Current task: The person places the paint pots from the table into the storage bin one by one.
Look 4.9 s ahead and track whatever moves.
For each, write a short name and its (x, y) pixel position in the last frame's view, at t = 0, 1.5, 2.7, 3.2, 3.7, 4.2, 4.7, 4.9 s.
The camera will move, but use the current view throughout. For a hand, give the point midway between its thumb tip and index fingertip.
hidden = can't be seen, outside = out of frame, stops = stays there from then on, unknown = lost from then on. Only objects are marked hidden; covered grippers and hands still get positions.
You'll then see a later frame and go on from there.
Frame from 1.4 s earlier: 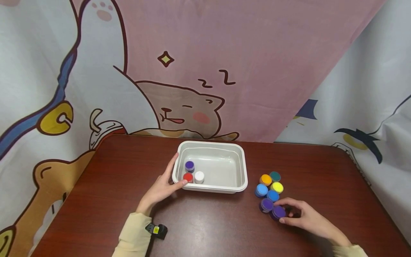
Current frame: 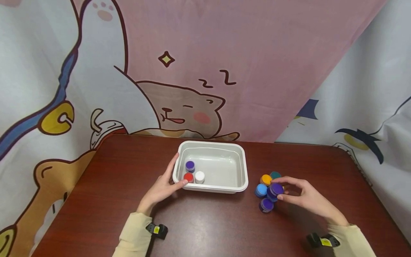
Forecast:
purple paint pot: (275, 191) (231, 175) (211, 176) (210, 180) stops
right hand: (280, 188) (235, 176) (214, 177) (213, 180) (215, 176) (222, 175) (236, 175) (243, 175)

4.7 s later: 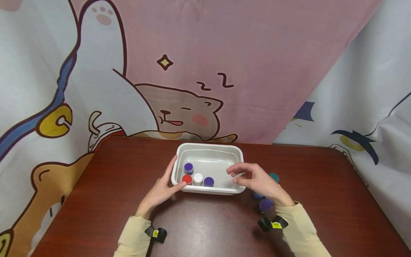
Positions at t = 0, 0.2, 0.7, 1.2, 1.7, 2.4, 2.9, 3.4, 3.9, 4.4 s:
yellow paint pot: (276, 188) (276, 188) (276, 188) (276, 188) (276, 188) (275, 189) (278, 187) (281, 184) (276, 180) (265, 178)
right hand: (234, 177) (241, 177) (257, 178) (275, 178) (284, 184) (280, 188) (283, 186) (287, 183) (283, 179) (271, 176)

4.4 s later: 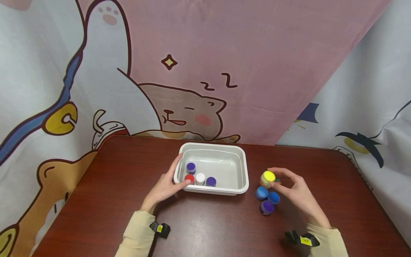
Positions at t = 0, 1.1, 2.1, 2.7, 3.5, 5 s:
yellow paint pot: (268, 178) (234, 170) (205, 166) (203, 164) (200, 169) (200, 169)
right hand: (274, 177) (241, 169) (209, 165) (207, 164) (206, 168) (249, 168)

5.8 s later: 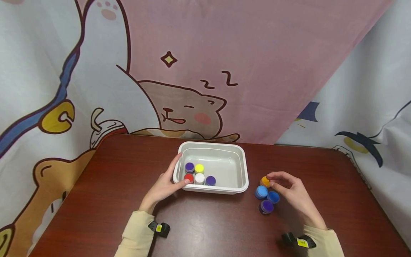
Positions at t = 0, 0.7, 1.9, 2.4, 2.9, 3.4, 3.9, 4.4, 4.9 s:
blue paint pot: (273, 197) (273, 197) (276, 194) (275, 190) (261, 181) (241, 173) (229, 170) (217, 166) (214, 166)
right hand: (273, 180) (279, 193) (281, 193) (279, 187) (265, 180) (244, 173) (232, 169) (219, 165) (217, 165)

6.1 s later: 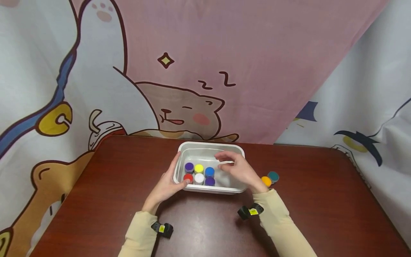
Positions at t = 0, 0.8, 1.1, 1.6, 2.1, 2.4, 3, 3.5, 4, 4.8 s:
dark teal paint pot: (273, 177) (273, 177) (273, 177) (273, 177) (273, 176) (273, 176) (273, 175) (275, 171) (268, 170) (241, 169)
right hand: (221, 162) (250, 160) (261, 162) (273, 166) (275, 174) (275, 175) (276, 174) (278, 169) (272, 167) (244, 168)

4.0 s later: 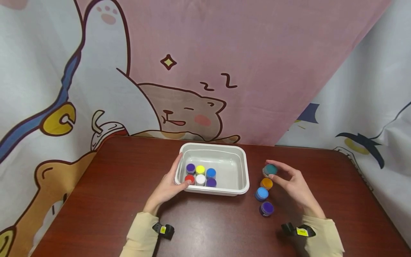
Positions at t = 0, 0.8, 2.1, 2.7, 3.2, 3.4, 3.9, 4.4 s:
dark teal paint pot: (270, 171) (242, 170) (224, 178) (222, 179) (221, 183) stops
right hand: (273, 168) (245, 169) (225, 178) (224, 179) (224, 180) (225, 179) (238, 172) (258, 172)

